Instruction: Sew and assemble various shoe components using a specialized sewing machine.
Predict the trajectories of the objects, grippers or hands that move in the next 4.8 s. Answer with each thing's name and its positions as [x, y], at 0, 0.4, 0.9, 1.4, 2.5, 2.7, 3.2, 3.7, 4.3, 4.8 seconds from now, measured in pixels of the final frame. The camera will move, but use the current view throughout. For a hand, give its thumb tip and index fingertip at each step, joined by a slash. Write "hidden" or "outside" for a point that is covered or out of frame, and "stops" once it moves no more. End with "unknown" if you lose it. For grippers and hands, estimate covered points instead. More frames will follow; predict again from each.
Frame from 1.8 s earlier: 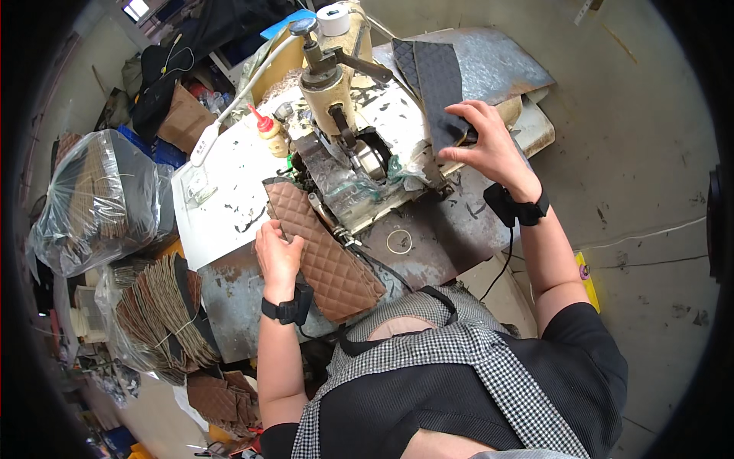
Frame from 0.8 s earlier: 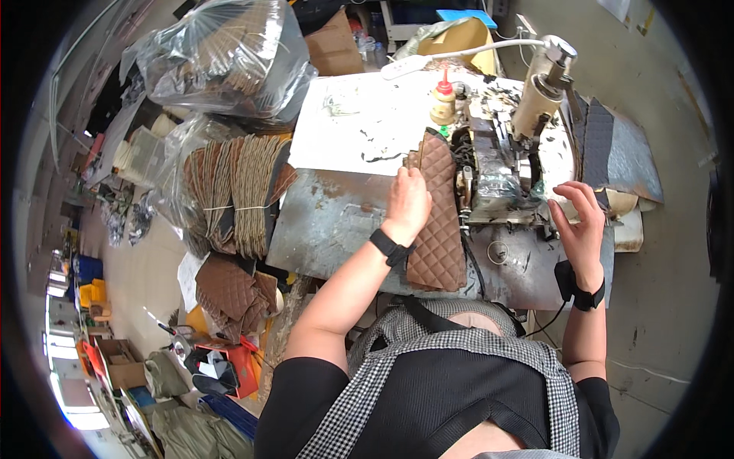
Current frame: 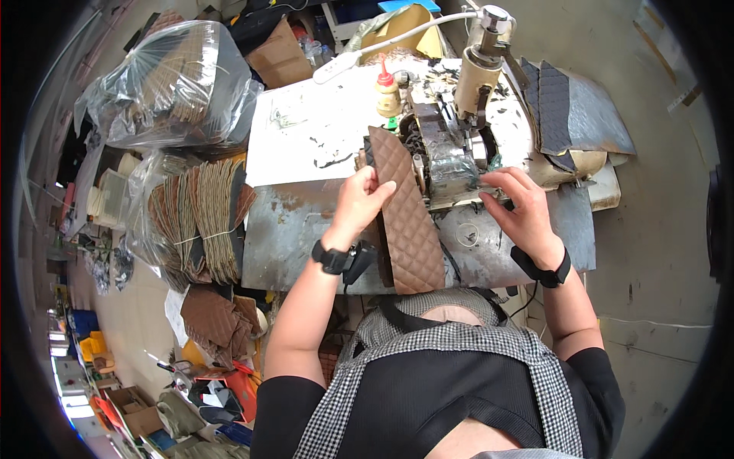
brown quilted piece with black backing: [405, 212] [468, 228] [516, 183] [602, 213] [551, 109] stops
brown quilted piece with black backing: hidden [408, 234] [408, 234] [408, 234] [386, 189] [381, 181] [388, 214] [388, 212] [381, 220] [395, 216]
left hand: [393, 187]/[384, 181] [421, 175]/[405, 144] [450, 169]/[449, 160] [435, 176]/[437, 168] [381, 181]/[393, 153] [378, 176]/[390, 160] [375, 172]/[371, 155] [381, 233]/[346, 193] [359, 238]/[354, 225] [369, 212]/[363, 206]
right hand: [487, 197]/[487, 177] [478, 226]/[466, 207] [525, 174]/[512, 171] [578, 169]/[570, 170] [406, 253]/[414, 197] [405, 240]/[402, 198] [404, 241]/[396, 225] [423, 230]/[419, 217] [421, 237]/[417, 225] [436, 250]/[435, 239]

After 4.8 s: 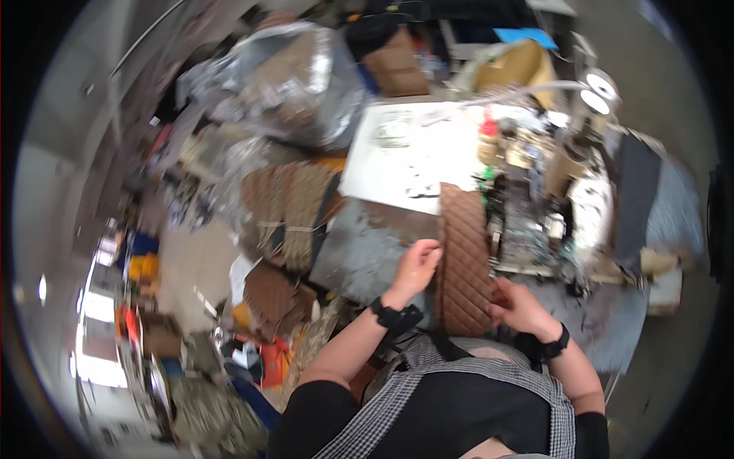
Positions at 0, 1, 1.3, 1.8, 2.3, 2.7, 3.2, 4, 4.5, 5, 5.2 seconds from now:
brown quilted piece with black backing: [464, 260] [478, 236] [508, 282] [501, 300] [500, 297] [490, 288] [507, 285] [511, 274] [653, 186] [636, 206] [636, 206]
brown quilted piece with black backing: hidden [453, 231] [453, 231] [453, 231] [453, 231] [453, 231] [453, 231] [453, 231] [453, 231] [458, 263] [482, 265]
left hand: [440, 254]/[437, 245] [463, 237]/[467, 225] [495, 283]/[503, 264] [500, 267]/[502, 242] [504, 263]/[503, 238] [490, 262]/[491, 236] [508, 255]/[510, 230] [517, 249]/[521, 240] [455, 222]/[442, 194] [445, 217]/[443, 203] [478, 234]/[482, 215]
right hand: [486, 308]/[490, 297] [526, 273]/[527, 257] [542, 263]/[537, 238] [532, 271]/[523, 255] [536, 271]/[526, 256] [519, 272]/[514, 254] [534, 267]/[534, 247] [550, 265]/[550, 249] [647, 220]/[644, 226] [647, 239]/[652, 238] [566, 270]/[575, 246]

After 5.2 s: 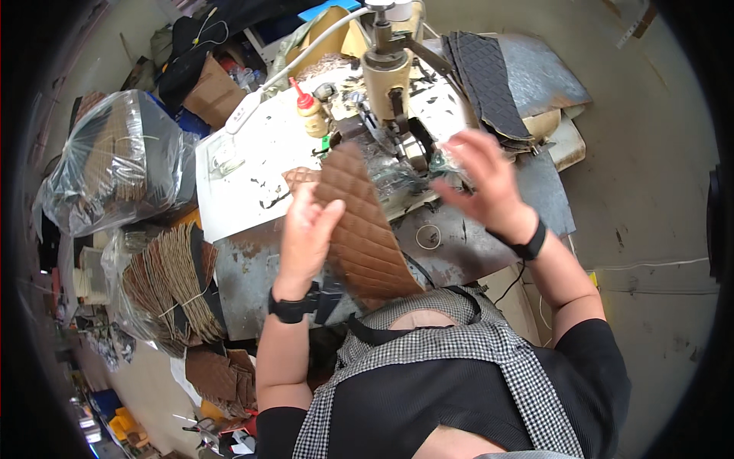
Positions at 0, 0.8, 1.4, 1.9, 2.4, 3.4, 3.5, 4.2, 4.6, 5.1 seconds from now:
brown quilted piece with black backing: [360, 227] [401, 234] [450, 201] [494, 88] [494, 88] [494, 88] hidden hidden hidden hidden
brown quilted piece with black backing: [300, 179] [300, 179] [300, 179] [347, 239] [378, 226] [562, 132] [516, 89] [493, 86] stops
brown quilted piece with black backing: hidden hidden hidden hidden [350, 244] [350, 244] [350, 244] [346, 237] [342, 233] [451, 209]
left hand: [338, 201]/[333, 183] [386, 217]/[372, 192] [364, 189]/[353, 179] [315, 204]/[294, 197] [364, 193]/[349, 162] [318, 186]/[297, 175] [312, 192]/[285, 180] [311, 202]/[295, 195] [312, 191]/[317, 177] [374, 195]/[370, 180]
right hand: [447, 181]/[441, 153] [418, 213]/[407, 195] [482, 143]/[477, 131] [527, 103]/[533, 98] [416, 231]/[397, 221] [530, 105]/[522, 103] [529, 82]/[530, 87] [505, 115]/[503, 110] [430, 193]/[421, 150] [452, 193]/[427, 185]

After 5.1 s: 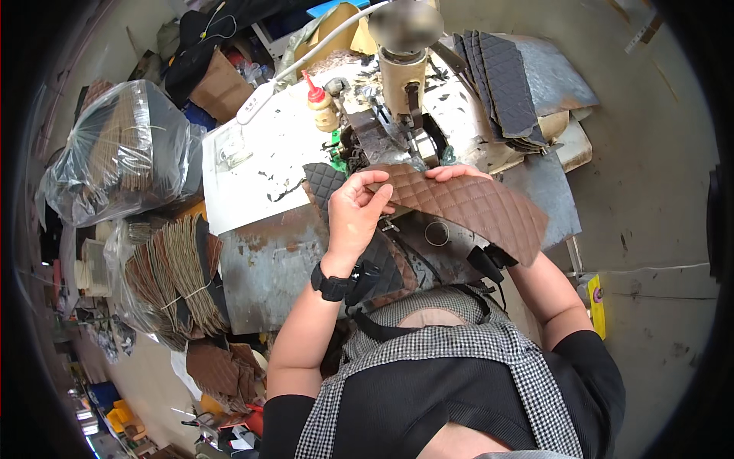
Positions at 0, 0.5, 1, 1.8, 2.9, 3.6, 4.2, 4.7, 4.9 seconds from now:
brown quilted piece with black backing: [464, 204] [494, 226] [508, 77] stops
brown quilted piece with black backing: [328, 193] [328, 193] [328, 193] [328, 193] [328, 193] [364, 239] [335, 210] [350, 246] [351, 247]
left hand: [389, 187]/[385, 173] [420, 184]/[422, 169] [332, 204]/[302, 184] [331, 206]/[315, 199] [328, 206]/[313, 197] [330, 206]/[315, 201] [327, 206]/[329, 182] [332, 219]/[309, 204] [337, 219]/[312, 207]
right hand: [468, 188]/[442, 179] [483, 193]/[477, 172] [525, 81]/[526, 80] [523, 141]/[521, 120] [507, 124]/[503, 103] [503, 145]/[506, 124] [364, 269]/[355, 220] [372, 256]/[370, 231] [383, 258]/[377, 242]

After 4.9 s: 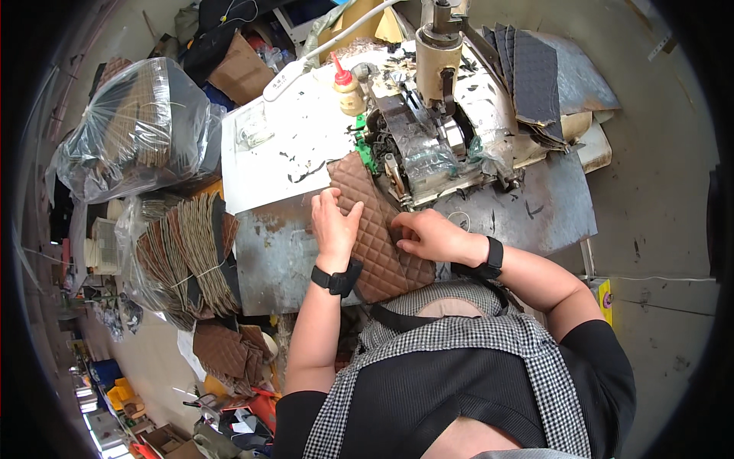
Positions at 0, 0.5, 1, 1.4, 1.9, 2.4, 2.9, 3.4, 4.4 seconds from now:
brown quilted piece with black backing: [374, 232] [387, 206] [434, 212] [422, 205] [482, 191] [535, 78] [511, 66] [513, 62] [534, 68]
brown quilted piece with black backing: hidden hidden [410, 234] [410, 234] [410, 234] [410, 234] [410, 234] [410, 234] [429, 213]
stack of black-backed quilted pieces: [512, 78] [512, 78] [512, 78] [512, 78] [512, 78] [512, 78] [518, 76] [520, 74] [526, 81]
left hand: [357, 204]/[332, 191] [379, 192]/[373, 169] [425, 193]/[399, 159] [408, 184]/[409, 169] [422, 168]/[419, 156] [351, 195]/[324, 180] [352, 195]/[329, 181] [353, 194]/[330, 178] [418, 206]/[395, 167]
right hand: [403, 246]/[397, 230] [441, 192]/[427, 171] [454, 185]/[447, 170] [457, 187]/[452, 171] [523, 151]/[523, 143] [541, 97]/[554, 95] [501, 75]/[530, 52] [505, 110]/[526, 64] [448, 196]/[437, 175]

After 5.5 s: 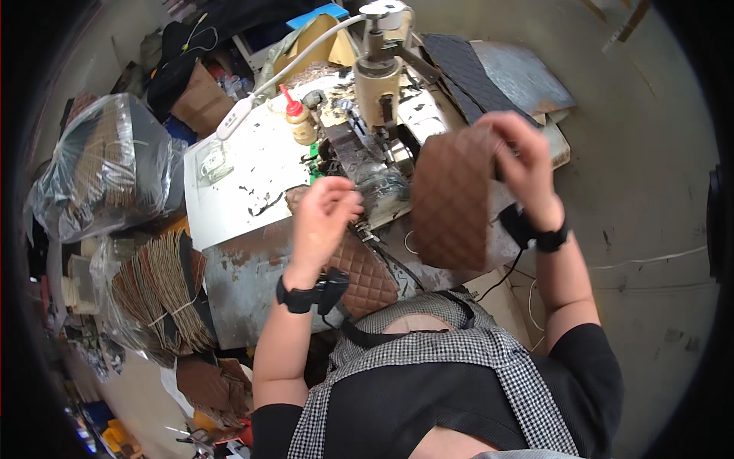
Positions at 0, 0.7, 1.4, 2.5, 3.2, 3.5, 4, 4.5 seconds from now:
brown quilted piece with black backing: [454, 195] [470, 86] [470, 86] hidden hidden hidden hidden hidden
brown quilted piece with black backing: [356, 266] [345, 256] [452, 205] [486, 91] [485, 92] [485, 92] [485, 92] hidden
brown quilted piece with black backing: hidden hidden [357, 267] [345, 252] [352, 233] [438, 218] [483, 191] [505, 71]
left hand: [355, 196]/[351, 185] [307, 212]/[295, 206] [367, 200]/[364, 189] [315, 217]/[295, 206] [334, 196]/[338, 184] [363, 202]/[344, 179] [399, 190]/[395, 178] [284, 217]/[245, 208]
right hand: [487, 137]/[484, 125] [505, 107]/[507, 94] [449, 199]/[428, 192] [504, 96]/[506, 88] [394, 260]/[365, 248] [437, 214]/[423, 198] [478, 171]/[462, 164] [520, 65]/[518, 68]

